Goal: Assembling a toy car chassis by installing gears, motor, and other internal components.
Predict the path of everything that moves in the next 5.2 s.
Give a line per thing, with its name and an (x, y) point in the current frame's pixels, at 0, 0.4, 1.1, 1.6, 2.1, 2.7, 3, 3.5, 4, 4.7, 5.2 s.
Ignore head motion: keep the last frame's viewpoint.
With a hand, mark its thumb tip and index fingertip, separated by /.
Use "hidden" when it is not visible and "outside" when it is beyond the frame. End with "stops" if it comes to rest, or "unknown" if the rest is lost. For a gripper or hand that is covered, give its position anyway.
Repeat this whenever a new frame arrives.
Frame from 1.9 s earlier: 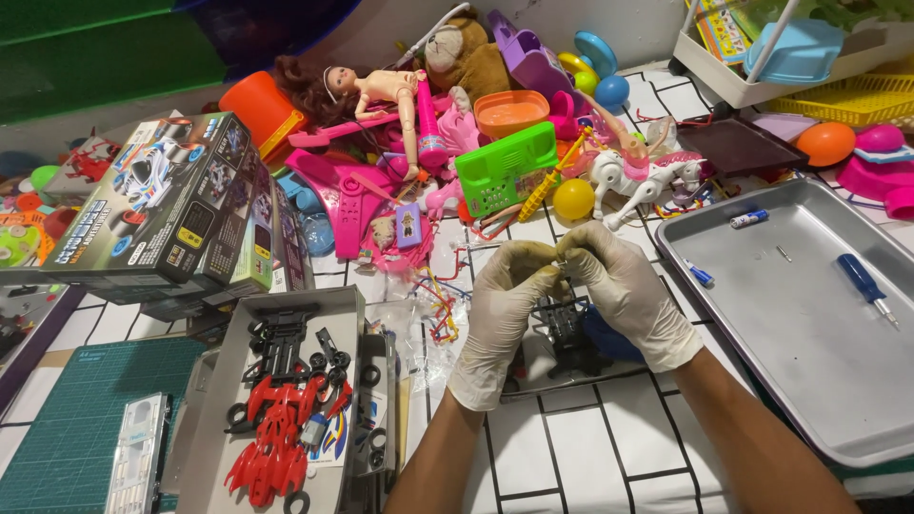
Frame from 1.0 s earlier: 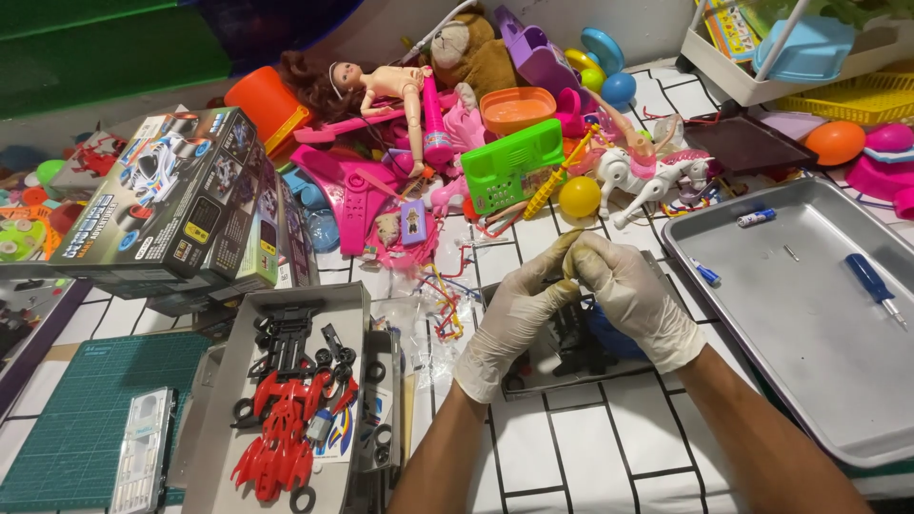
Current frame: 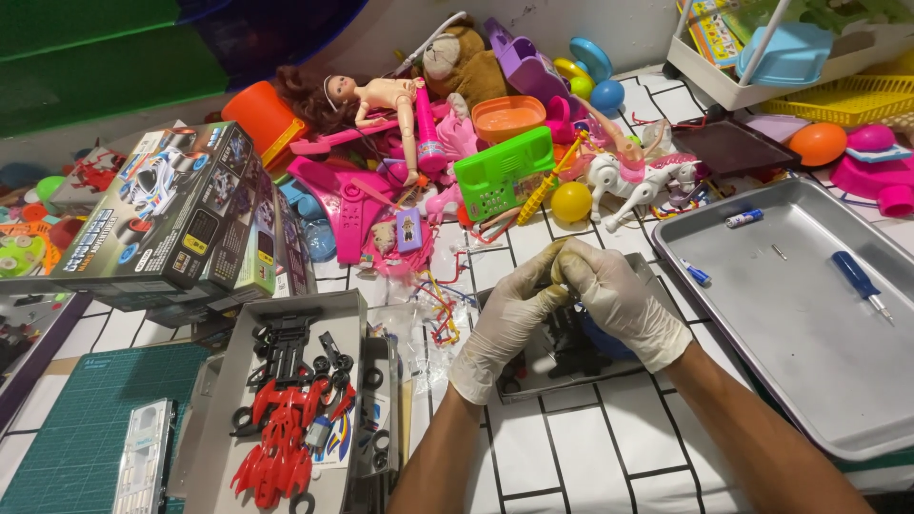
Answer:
small silver and blue motor: hidden hidden (555, 268) (562, 268) hidden hidden hidden hidden (563, 289) (562, 273) (549, 268)
left hand: (579, 287)/(571, 239) (569, 283)/(563, 240) (550, 261)/(554, 227) (554, 270)/(544, 229) (554, 278)/(561, 225) (563, 277)/(569, 260) (554, 280)/(561, 275) (549, 268)/(561, 261) (545, 283)/(542, 226) (567, 279)/(554, 259) (543, 267)/(540, 251)
right hand: (555, 252)/(555, 276) (561, 248)/(557, 275) (547, 241)/(544, 261) (563, 245)/(543, 263) (548, 264)/(549, 281) (533, 279)/(532, 306) (533, 275)/(523, 304) (544, 265)/(520, 297) (556, 251)/(541, 266) (592, 222)/(532, 242) (569, 235)/(537, 251)

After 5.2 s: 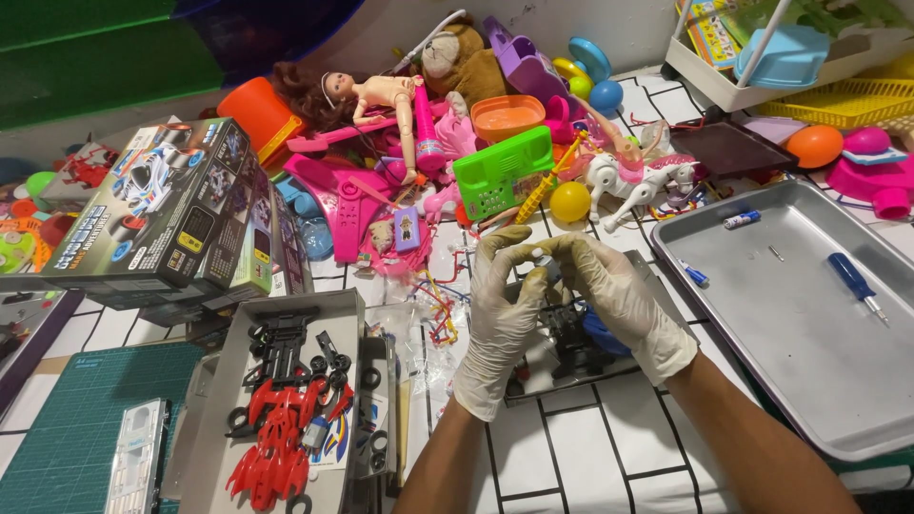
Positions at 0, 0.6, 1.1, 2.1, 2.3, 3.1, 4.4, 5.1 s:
small silver and blue motor: (548, 267) (543, 267) (534, 262) (568, 277) (569, 277) (568, 270) (567, 272) (552, 265)
left hand: (543, 266)/(540, 250) (536, 261)/(537, 246) (533, 260)/(526, 246) (587, 298)/(564, 225) (583, 292)/(567, 226) (579, 283)/(575, 241) (567, 272)/(566, 242) (544, 268)/(537, 254)
right hand: (569, 234)/(536, 250) (579, 227)/(561, 251) (616, 266)/(570, 276) (568, 255)/(544, 279) (575, 261)/(548, 284) (574, 249)/(550, 242) (590, 249)/(532, 236) (546, 262)/(535, 251)

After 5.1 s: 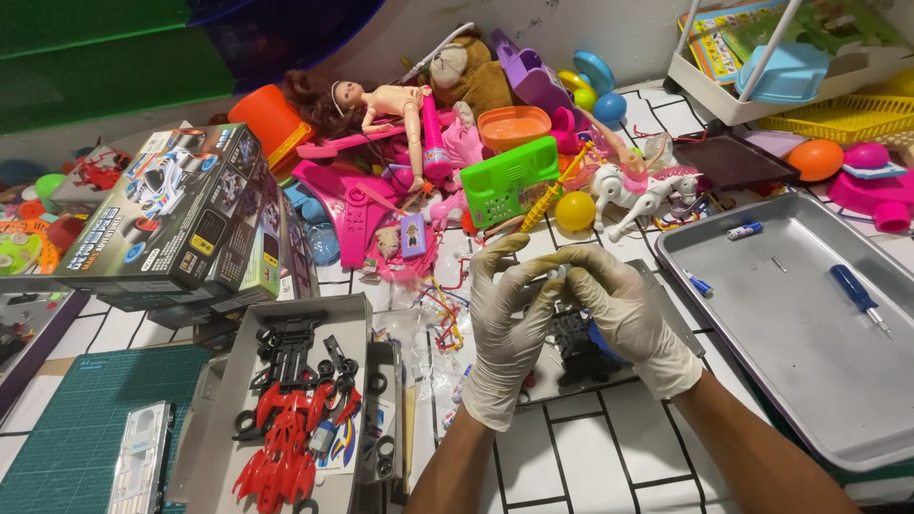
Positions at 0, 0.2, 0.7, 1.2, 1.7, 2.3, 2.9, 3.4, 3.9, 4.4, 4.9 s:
black toy car chassis: (573, 338) (573, 338) (573, 338) (573, 338) (591, 340) (572, 302) (569, 301) (564, 307) (567, 303) (568, 304) (568, 294)
small silver and blue motor: (563, 271) (567, 268) (569, 265) (570, 261) (593, 241) (572, 247) (561, 254) (550, 262) (555, 264) stops
left hand: (556, 274)/(550, 260) (553, 273)/(546, 257) (550, 270)/(544, 250) (546, 274)/(549, 241) (558, 317)/(551, 268) (546, 273)/(532, 222) (550, 272)/(537, 225) (553, 265)/(532, 234) (557, 267)/(537, 243) (560, 270)/(545, 244) (552, 264)/(538, 244)
right hand: (556, 268)/(545, 257) (564, 283)/(567, 253) (566, 276)/(571, 247) (568, 267)/(575, 239) (585, 247)/(602, 223) (570, 249)/(571, 230) (559, 256)/(562, 239) (549, 265)/(552, 246) (554, 267)/(561, 240) (550, 260)/(560, 242) (553, 258)/(563, 236)

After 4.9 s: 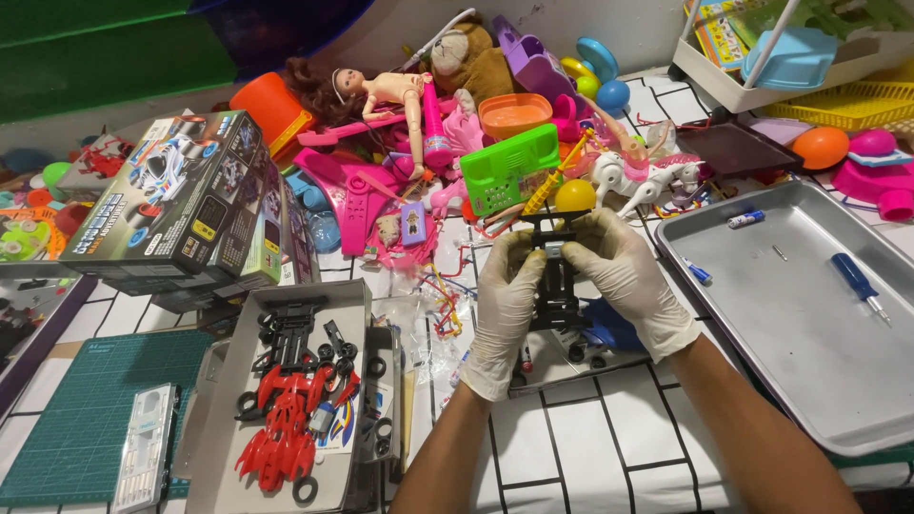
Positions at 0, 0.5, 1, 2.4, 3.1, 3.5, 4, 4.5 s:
black toy car chassis: (556, 276) (458, 244) (462, 246) (478, 249) (490, 257) (541, 313) (545, 334) (545, 334)
small silver and blue motor: (554, 250) (441, 223) (444, 221) (468, 226) (482, 229) (544, 277) hidden hidden
small green gear with metal pin: hidden hidden hidden hidden (547, 321) (552, 296) (560, 256) (568, 242)
left hand: (547, 250)/(534, 231) (445, 231)/(419, 225) (449, 235)/(419, 225) (468, 239)/(448, 225) (478, 243)/(462, 228) (543, 288)/(526, 260) (571, 276)/(561, 262) (556, 272)/(558, 266)
right hand: (549, 245)/(559, 223) (543, 299)/(538, 294) (517, 325)/(510, 320) (559, 345)/(569, 343) (567, 329)/(572, 329) (580, 276)/(585, 269) (563, 253)/(564, 246) (563, 235)/(565, 221)

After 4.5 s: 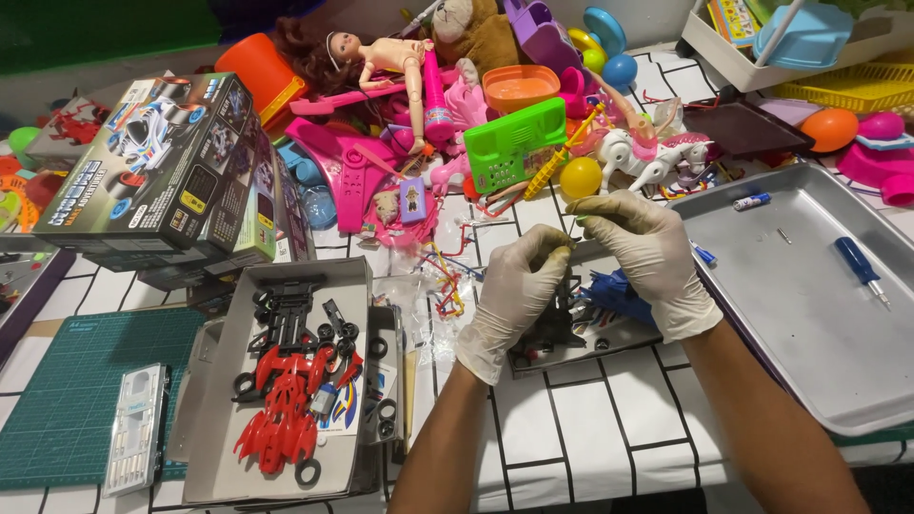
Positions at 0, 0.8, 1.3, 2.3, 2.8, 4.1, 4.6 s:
small green gear with metal pin: (580, 221) (571, 222) (573, 224) (569, 223) (563, 225) stops
right hand: (576, 214)/(578, 199) (578, 213)/(579, 196) (577, 212)/(573, 203) (578, 214)/(575, 200) (553, 288)/(557, 203) (546, 279)/(555, 210) (548, 281)/(566, 176)

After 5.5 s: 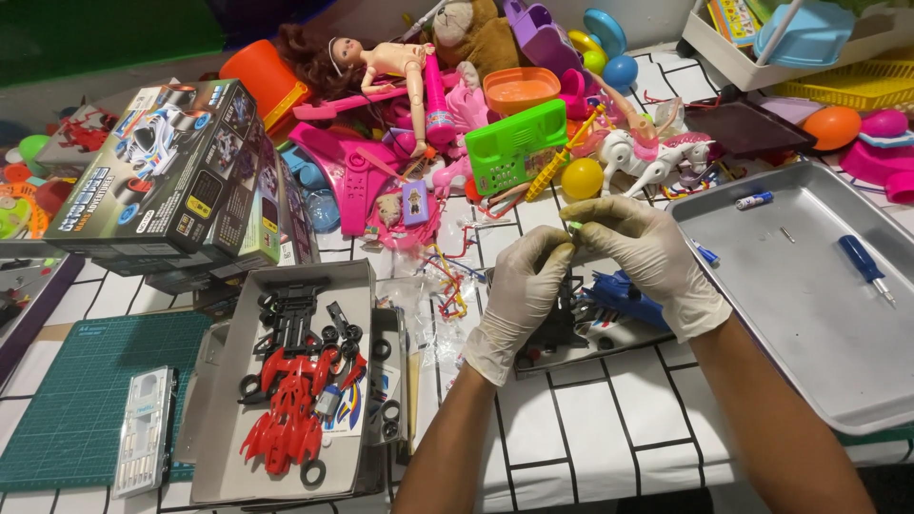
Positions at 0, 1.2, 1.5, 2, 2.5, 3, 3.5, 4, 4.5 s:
black toy car chassis: (560, 311) (556, 299) (558, 303) (555, 288) (563, 278) (562, 273) (563, 269) (559, 259) (558, 262)
small silver and blue motor: hidden (555, 265) (558, 261) (563, 253) (570, 244) (571, 241) (572, 240) (565, 231) (564, 235)
small green gear with metal pin: (574, 227) hidden hidden (551, 241) (559, 235) (560, 230) (556, 231) hidden hidden
left hand: (572, 246)/(572, 244) (542, 263)/(526, 253) (552, 277)/(530, 258) (547, 260)/(540, 230) (557, 249)/(551, 214) (557, 243)/(548, 208) (559, 238)/(546, 202) (550, 232)/(536, 200) (549, 230)/(537, 201)
right hand: (575, 227)/(574, 209) (582, 231)/(579, 214) (582, 237)/(577, 227) (572, 249)/(565, 241) (572, 234)/(564, 230) (582, 226)/(571, 221) (578, 218)/(589, 211) (584, 216)/(585, 210) (582, 220)/(587, 221)

